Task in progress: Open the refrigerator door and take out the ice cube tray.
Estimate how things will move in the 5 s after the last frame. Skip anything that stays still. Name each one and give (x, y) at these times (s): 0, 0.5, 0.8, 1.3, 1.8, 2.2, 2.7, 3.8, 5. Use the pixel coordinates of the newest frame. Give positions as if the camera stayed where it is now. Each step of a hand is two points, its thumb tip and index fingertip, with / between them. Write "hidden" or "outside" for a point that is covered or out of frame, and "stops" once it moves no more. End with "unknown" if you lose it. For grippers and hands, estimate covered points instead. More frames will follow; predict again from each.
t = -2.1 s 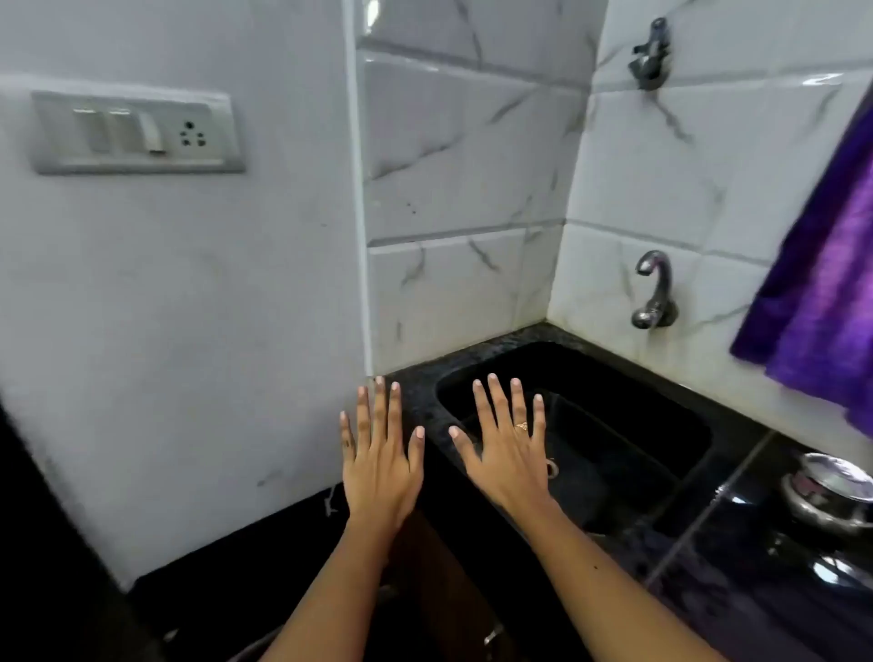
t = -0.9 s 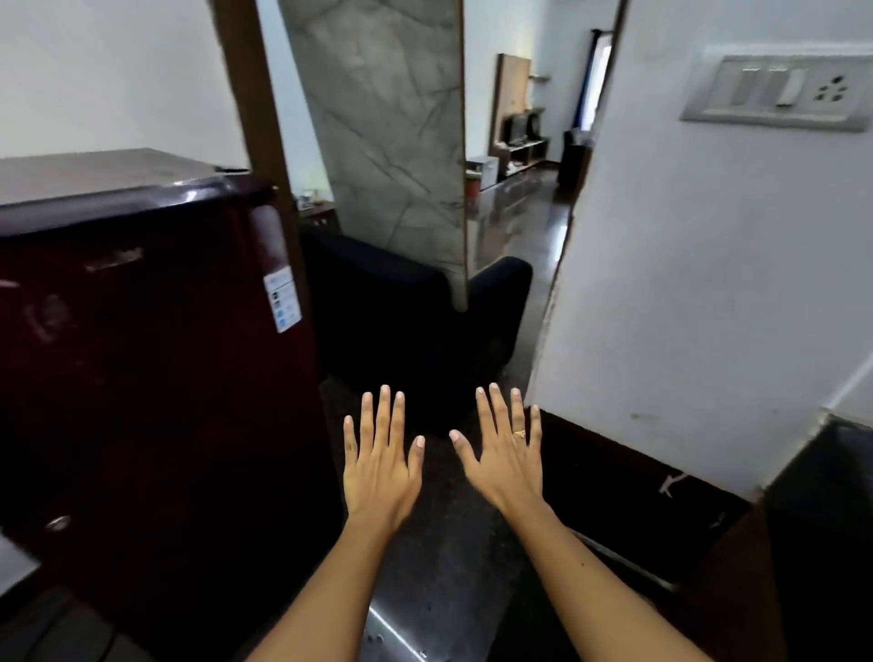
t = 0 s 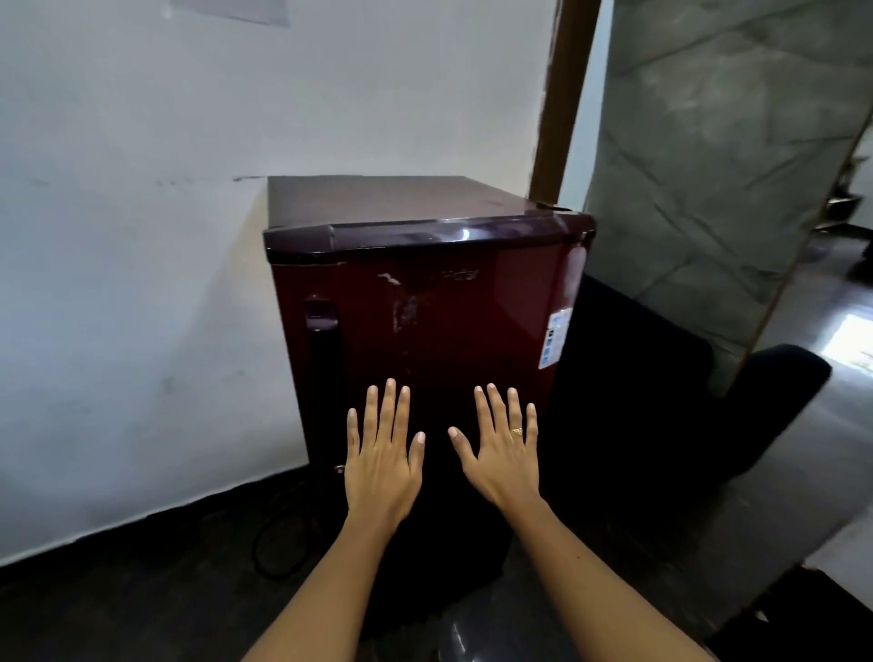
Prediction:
maroon refrigerator door: (430, 396) (430, 396) (430, 396) (444, 373) (449, 376) (452, 402) (473, 428) (597, 475) (653, 476)
left hand: (417, 435)/(399, 392) (306, 390)/(285, 349) (285, 351)/(265, 322) (288, 297)/(277, 288) (290, 311)/(275, 288) (304, 342)/(275, 312) (402, 454)/(323, 379) (778, 604)/(722, 508) (698, 529)/(676, 460)
right hand: (456, 430)/(483, 382) (330, 369)/(358, 327) (303, 345)/(341, 322) (302, 338)/(312, 332) (304, 339)/(318, 339) (324, 368)/(344, 367) (447, 452)/(472, 409) outside (787, 537)/(843, 488)

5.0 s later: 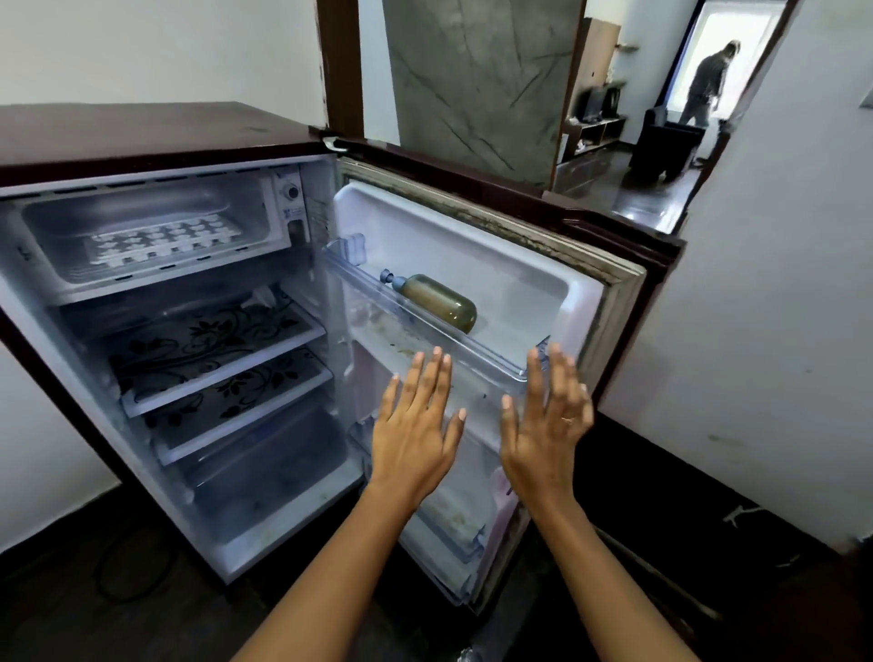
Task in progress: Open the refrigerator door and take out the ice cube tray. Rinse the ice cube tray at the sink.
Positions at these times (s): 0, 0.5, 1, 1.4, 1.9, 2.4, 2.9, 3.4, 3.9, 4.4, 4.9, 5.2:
maroon refrigerator door: (477, 375) (449, 331) stops
white ice cube tray: (164, 240) (164, 240) (164, 240) (164, 240) (164, 240) (162, 240) (179, 262) (224, 327) (310, 397) (479, 506) (728, 615) outside
left hand: (459, 408)/(441, 357) (273, 390)/(248, 355) (191, 349)/(172, 336) (162, 281)/(118, 261) (151, 254)/(82, 238) (123, 256)/(91, 245) (133, 284)/(102, 269) (166, 358)/(138, 331) (246, 423)/(223, 371) (383, 481)/(397, 463) (604, 532)/(626, 522) (750, 536)/(783, 539)
right hand: (510, 394)/(540, 346) (301, 387)/(324, 353) (219, 346)/(242, 323) (193, 274)/(216, 249) (193, 243)/(216, 210) (200, 247)/(220, 221) (216, 278)/(243, 247) (261, 353)/(298, 313) (347, 440)/(388, 396) (515, 578)/(561, 516) outside outside

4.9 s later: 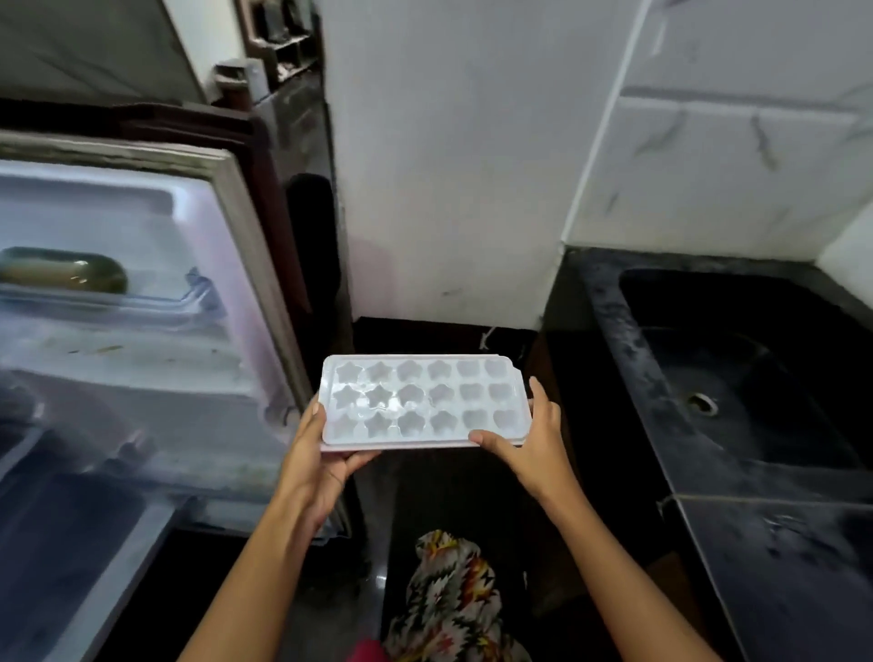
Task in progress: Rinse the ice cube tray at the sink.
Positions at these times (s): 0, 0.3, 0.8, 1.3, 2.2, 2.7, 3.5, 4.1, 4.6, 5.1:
white ice cube tray: (423, 401) (518, 360) (663, 315) (762, 316) (847, 325) (853, 335) (855, 332) (857, 340) outside outside
left hand: (325, 399)/(342, 382) (430, 342)/(448, 332) (596, 275)/(610, 280) (709, 268)/(723, 277) (794, 282)/(813, 290) (799, 293)/(813, 303) (797, 291)/(813, 299) (801, 302)/(818, 311) (810, 318)/(830, 325) (807, 302)/(829, 305)
right hand: (467, 435)/(524, 374) (571, 389)/(598, 360) (718, 367)/(744, 356) (810, 379)/(841, 377) outside outside outside (845, 310)/outside (815, 310)/(849, 313) (849, 312)/outside

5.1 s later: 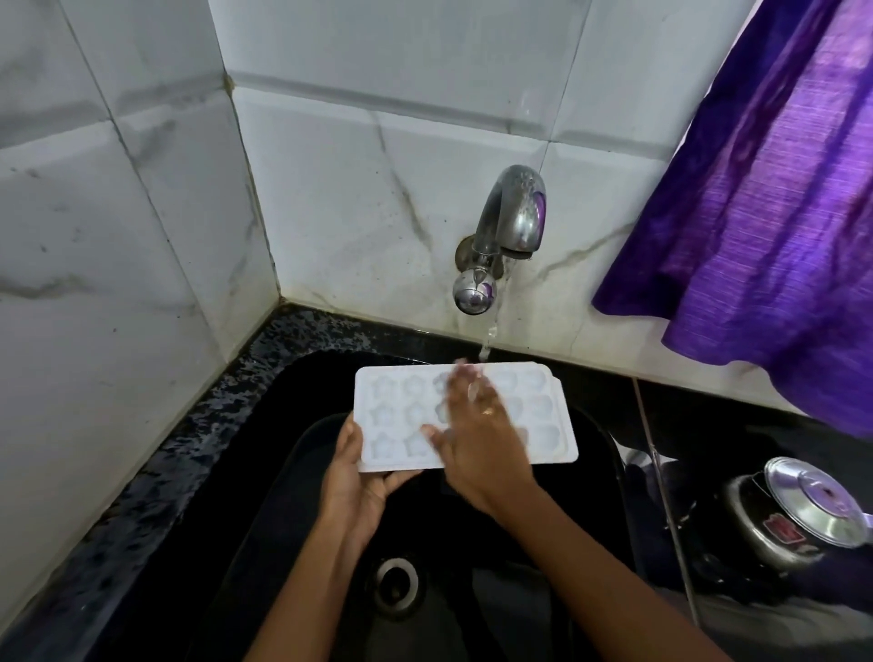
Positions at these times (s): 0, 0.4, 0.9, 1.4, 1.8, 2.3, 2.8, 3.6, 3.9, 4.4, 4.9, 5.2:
white ice cube tray: (464, 416) (440, 417) (445, 450) (466, 425) (426, 433) (400, 435) (403, 449) (493, 446) (533, 445) (520, 405) (415, 403) (368, 406)
left hand: (363, 421)/(382, 404) (340, 417)/(361, 413) (369, 414)/(393, 417) (385, 421)/(406, 414) (338, 424)/(370, 426) (304, 449)/(339, 451) (303, 492)/(324, 426) (393, 429)/(405, 406) (438, 429)/(442, 406) (427, 388)/(434, 370) (316, 393)/(327, 371) (264, 403)/(284, 383)
right hand: (421, 419)/(452, 366) (504, 448)/(473, 426) (493, 363)/(490, 364) (382, 446)/(382, 388) (471, 381)/(514, 341) (498, 392)/(486, 379) (499, 467)/(493, 423) (597, 499)/(582, 433) (637, 496)/(624, 431) (617, 451)/(608, 396) (508, 437)/(500, 384) (465, 430)/(454, 376)

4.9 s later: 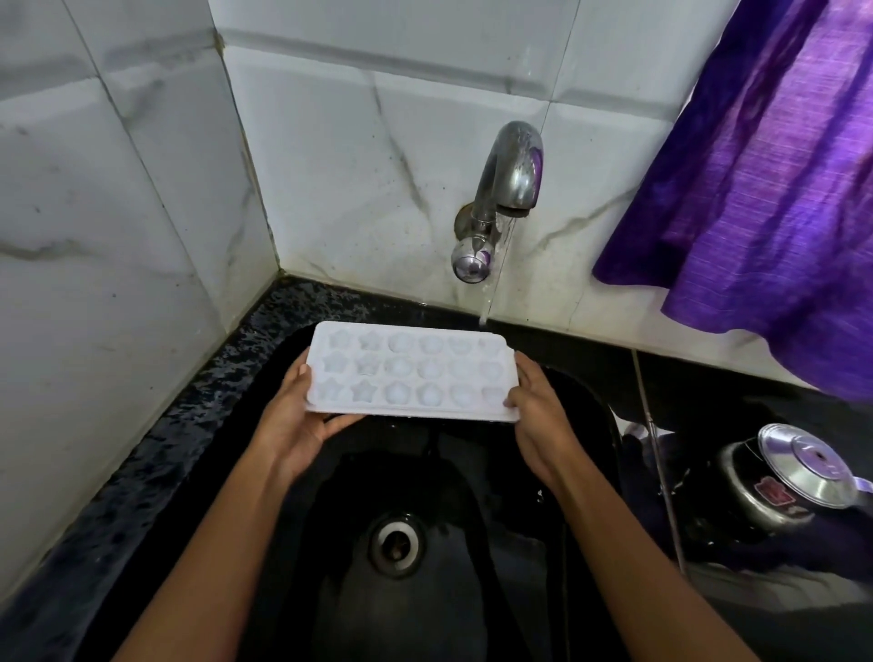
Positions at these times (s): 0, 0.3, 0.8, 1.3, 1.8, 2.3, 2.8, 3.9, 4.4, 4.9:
white ice cube tray: (413, 371) (367, 374) (425, 358) (509, 363) (520, 385) (396, 377) (400, 380) (429, 412) stops
left hand: (316, 362)/(327, 341) (265, 371)/(284, 351) (330, 344)/(349, 330) (409, 343)/(434, 342) (422, 362)/(444, 359) (287, 372)/(313, 364) (289, 371)/(313, 365) (331, 399)/(348, 365) (316, 390)/(334, 367) (319, 388)/(337, 366)
right hand: (505, 404)/(498, 353) (463, 397)/(452, 345) (520, 385)/(515, 337) (604, 408)/(604, 360) (616, 433)/(614, 385) (501, 360)/(511, 326) (468, 266)/(463, 240) (524, 405)/(497, 391) (538, 411)/(510, 380) (539, 408)/(515, 379)

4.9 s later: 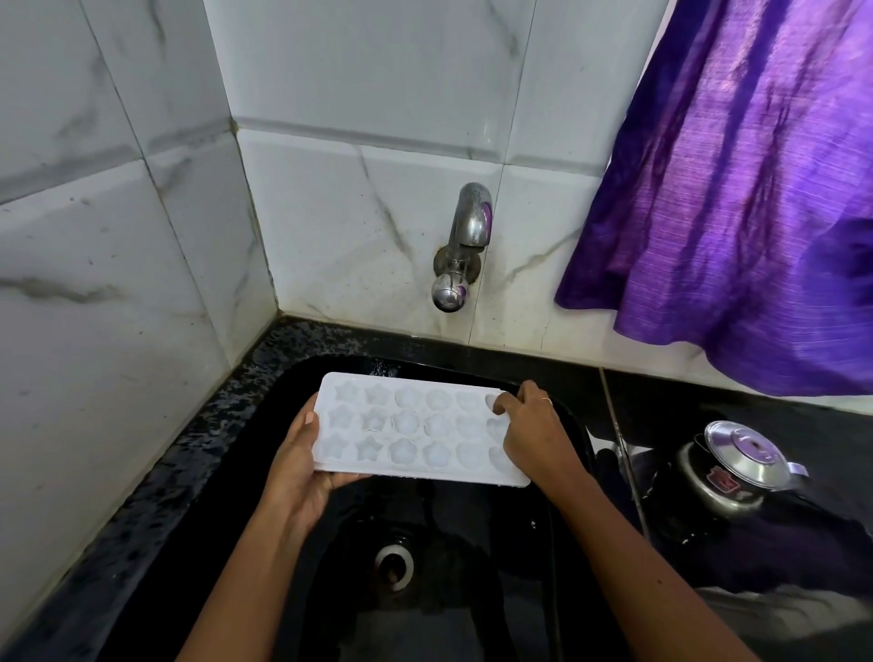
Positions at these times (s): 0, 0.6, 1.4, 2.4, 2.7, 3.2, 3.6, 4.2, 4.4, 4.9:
white ice cube tray: (420, 429) (425, 425) (423, 423) (435, 424) (432, 423) (441, 424) (444, 429) (446, 427) stops
left hand: (319, 406)/(335, 387) (324, 400)/(338, 380) (319, 400)/(332, 378) (334, 399)/(346, 379) (331, 398)/(345, 380) (338, 402)/(350, 382) (342, 405)/(355, 385) (346, 405)/(357, 384) (349, 404)/(360, 383) (353, 404)/(361, 384)
right hand: (514, 418)/(492, 394) (501, 408)/(463, 382) (497, 409)/(461, 384) (479, 405)/(442, 383) (481, 407)/(438, 384) (459, 409)/(414, 382) (459, 404)/(422, 388) (439, 404)/(401, 382) (435, 407)/(395, 384) (431, 406)/(398, 380)

